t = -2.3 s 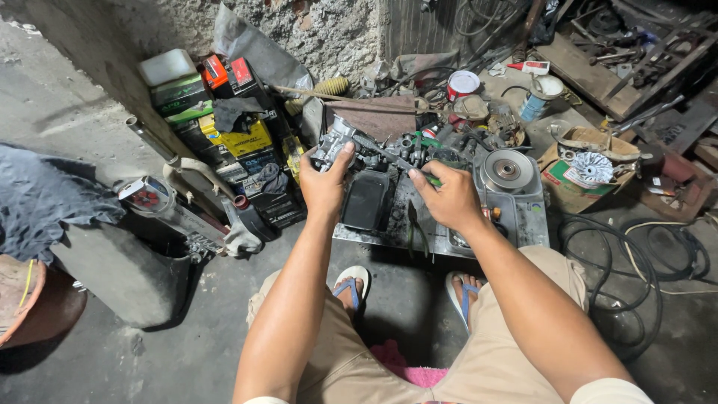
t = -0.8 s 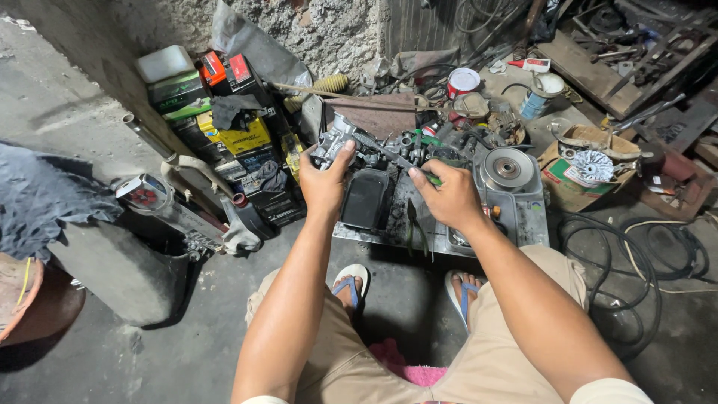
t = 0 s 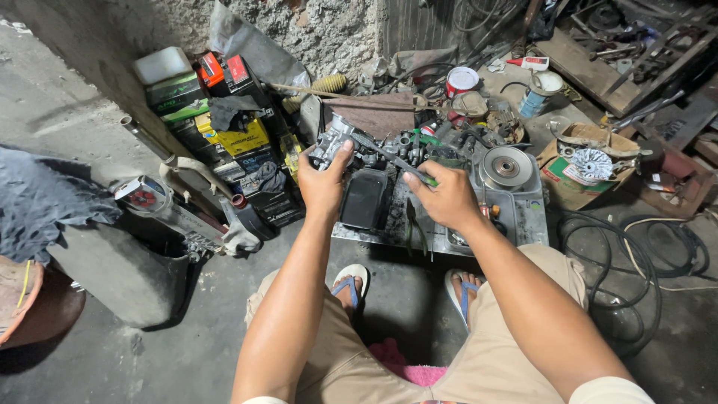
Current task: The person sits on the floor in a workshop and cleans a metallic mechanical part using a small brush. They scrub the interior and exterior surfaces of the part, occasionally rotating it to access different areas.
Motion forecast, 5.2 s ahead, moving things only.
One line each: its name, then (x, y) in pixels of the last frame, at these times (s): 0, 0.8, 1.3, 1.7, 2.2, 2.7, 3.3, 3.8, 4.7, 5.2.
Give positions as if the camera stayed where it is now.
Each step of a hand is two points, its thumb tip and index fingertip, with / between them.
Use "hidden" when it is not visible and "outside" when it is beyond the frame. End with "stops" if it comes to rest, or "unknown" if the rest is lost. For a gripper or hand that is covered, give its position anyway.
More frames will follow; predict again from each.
silver metal carburetor body: (334, 144) (339, 146) (340, 144) (344, 141) (349, 137) (354, 136) stops
small green-handled brush tool: (398, 163) (402, 163) (404, 161) (410, 160) stops
left hand: (348, 144)/(318, 147) (353, 147)/(321, 149) (354, 143)/(323, 146) (359, 139)/(329, 144) (355, 133)/(331, 140) (355, 131)/(333, 140) (356, 136)/(336, 149) (357, 134)/(334, 147) (360, 136)/(339, 147) (353, 134)/(330, 146)
right hand: (410, 179)/(418, 183) (412, 177)/(419, 181) (415, 176)/(419, 181) (420, 173)/(423, 174) stops

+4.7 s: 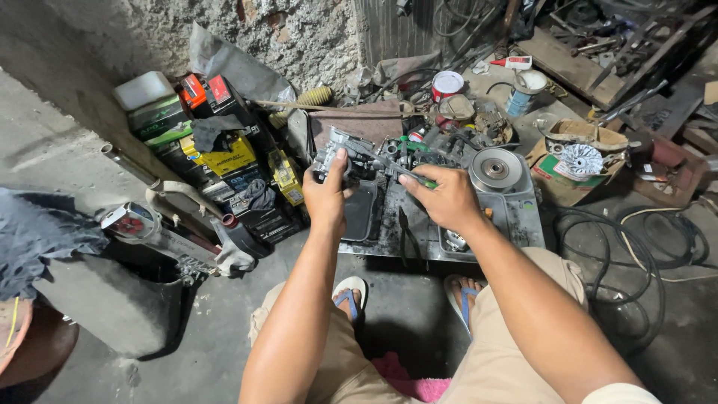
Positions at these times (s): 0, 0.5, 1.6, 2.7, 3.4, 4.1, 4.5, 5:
left hand: (342, 150)/(323, 161) (335, 149)/(314, 161) (336, 153)/(319, 160) (339, 150)/(319, 161) (348, 149)/(324, 159) (357, 150)/(331, 158) stops

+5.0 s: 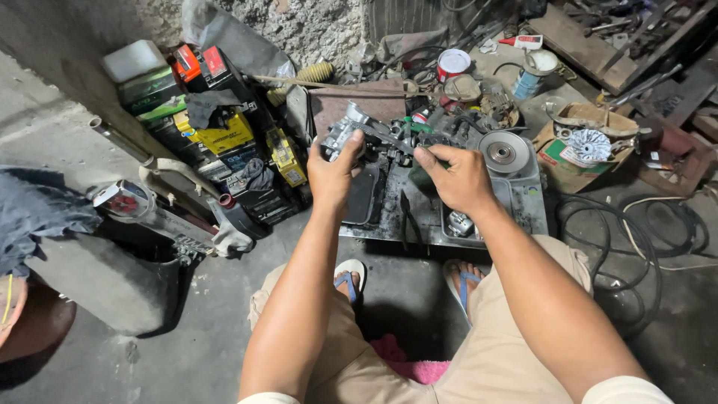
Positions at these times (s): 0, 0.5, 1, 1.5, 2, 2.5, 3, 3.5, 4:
silver metal carburetor body: (347, 131) (345, 133) (347, 133) (339, 135) (341, 141) stops
left hand: (363, 133)/(331, 134) (358, 132)/(330, 135) (352, 130)/(333, 139) (329, 128)/(319, 141) (332, 138)/(322, 150) (343, 137)/(316, 144) (347, 144)/(319, 145) (338, 141)/(316, 144) (343, 144)/(319, 146)

